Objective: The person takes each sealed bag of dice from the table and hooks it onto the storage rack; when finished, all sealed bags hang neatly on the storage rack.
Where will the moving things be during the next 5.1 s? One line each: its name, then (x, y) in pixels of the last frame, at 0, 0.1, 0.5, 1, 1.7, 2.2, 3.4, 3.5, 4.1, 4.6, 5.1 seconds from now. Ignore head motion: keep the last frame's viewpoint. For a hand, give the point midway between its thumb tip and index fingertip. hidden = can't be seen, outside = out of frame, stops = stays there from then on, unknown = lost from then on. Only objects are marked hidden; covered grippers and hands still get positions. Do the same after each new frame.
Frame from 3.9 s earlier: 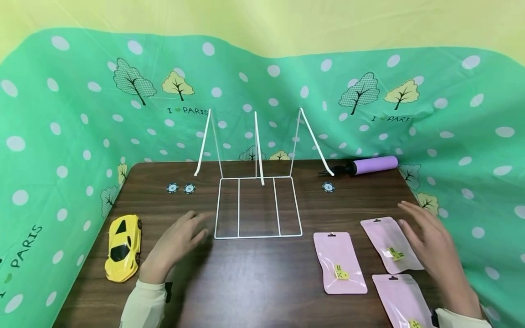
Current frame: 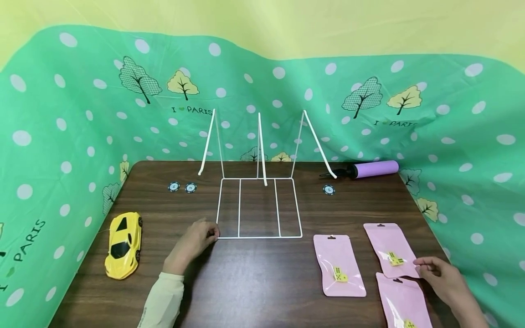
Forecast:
pink sealed bag of yellow dice: (392, 251) (392, 251) (395, 248) (401, 242) (402, 231) (402, 225) (402, 210) (402, 209) (404, 206) (400, 205) (381, 203)
right hand: (429, 266) (431, 266) (435, 263) (435, 258) (440, 249) (441, 244) (438, 231) (439, 232) (443, 232) (436, 233) (419, 230)

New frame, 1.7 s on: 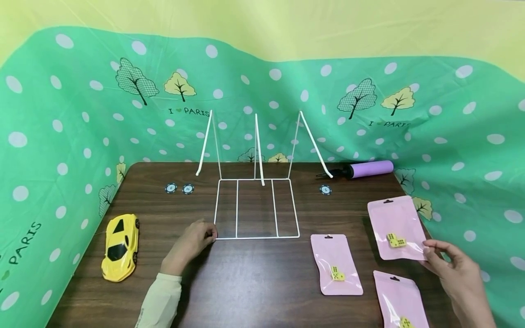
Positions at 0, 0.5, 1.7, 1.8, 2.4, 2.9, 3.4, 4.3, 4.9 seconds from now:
pink sealed bag of yellow dice: (397, 229) (397, 223) (396, 208) (396, 207) (397, 204) (393, 203) (374, 200) (322, 207) (303, 208)
right hand: (434, 247) (435, 241) (431, 229) (432, 229) (436, 230) (430, 230) (413, 228) (364, 227) (346, 226)

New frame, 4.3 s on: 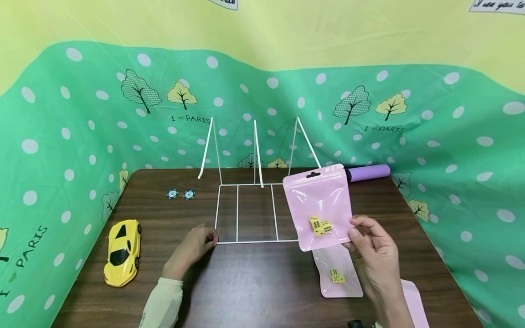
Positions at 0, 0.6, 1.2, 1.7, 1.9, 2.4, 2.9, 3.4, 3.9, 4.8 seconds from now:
pink sealed bag of yellow dice: (319, 209) (301, 209) (286, 212) (275, 214) (274, 214) (265, 212) (238, 212) (219, 208) (213, 207) (211, 199)
left hand: (222, 245) (222, 245) (222, 247) (208, 244) (204, 242) (192, 242) (186, 244) (178, 245) stops
right hand: (360, 227) (343, 226) (326, 226) (318, 227) (315, 228) (306, 225) (280, 222) (262, 216) (254, 214) (252, 214)

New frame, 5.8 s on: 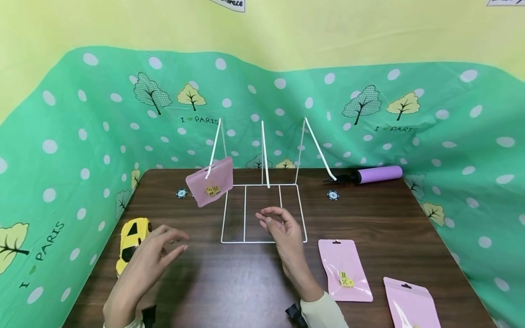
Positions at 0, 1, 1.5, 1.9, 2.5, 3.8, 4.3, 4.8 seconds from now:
left hand: (194, 246) (216, 247) (225, 245) (228, 249) stops
right hand: (273, 217) (306, 218) (329, 225) (346, 231) (369, 242) (422, 269) (447, 282) (461, 299)

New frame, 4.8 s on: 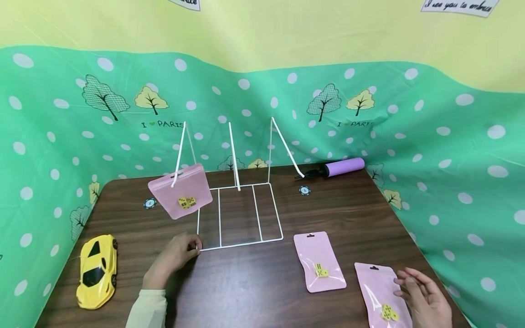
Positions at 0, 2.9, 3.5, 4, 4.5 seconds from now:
pink sealed bag of yellow dice: (383, 298) hidden hidden hidden (382, 274)

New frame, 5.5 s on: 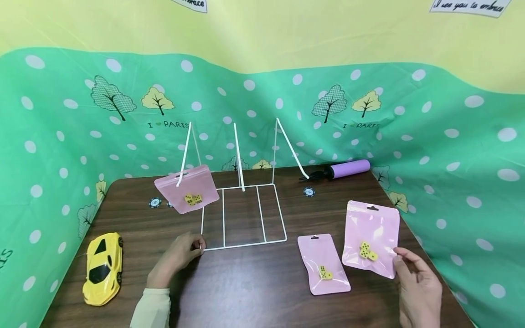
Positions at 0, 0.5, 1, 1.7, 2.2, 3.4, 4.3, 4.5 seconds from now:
pink sealed bag of yellow dice: (371, 239) (367, 232) (364, 224) (353, 221) (331, 218) (265, 222) (249, 224) (249, 224)
right hand: (405, 253) (400, 245) (397, 239) (386, 235) (365, 231) (300, 231) (284, 230) (283, 230)

